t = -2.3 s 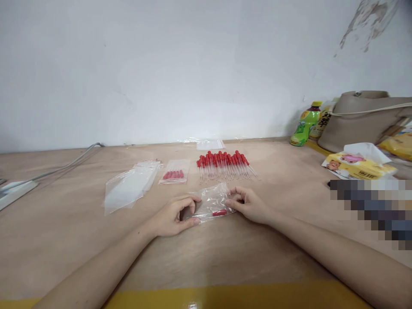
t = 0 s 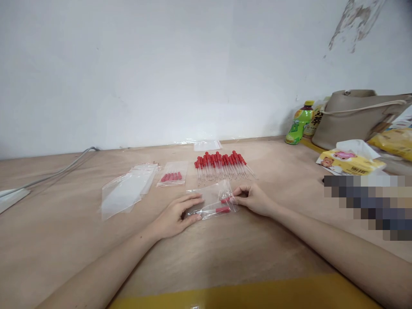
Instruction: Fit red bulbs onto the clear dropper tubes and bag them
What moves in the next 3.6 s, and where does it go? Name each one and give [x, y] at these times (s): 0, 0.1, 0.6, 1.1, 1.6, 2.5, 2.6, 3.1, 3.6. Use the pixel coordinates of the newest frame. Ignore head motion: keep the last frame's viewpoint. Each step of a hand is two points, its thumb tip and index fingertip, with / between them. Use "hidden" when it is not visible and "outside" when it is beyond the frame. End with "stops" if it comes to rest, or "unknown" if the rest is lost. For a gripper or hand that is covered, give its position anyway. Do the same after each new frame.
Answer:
clear dropper with red bulb: hidden hidden hidden hidden hidden [245, 182] [243, 183] [222, 198] [213, 203]
left hand: [200, 217]/[206, 200] [200, 217]/[207, 201] [200, 217]/[207, 201] [200, 217]/[197, 212] [199, 218]/[208, 205] [199, 216]/[208, 204] stops
right hand: [230, 200]/[232, 201] [230, 198]/[234, 200] [229, 206]/[228, 204] [231, 202]/[227, 205] [239, 155]/[240, 153] [254, 166]/[255, 169] [251, 171]/[253, 173] [233, 197]/[236, 196] [231, 197]/[230, 200]

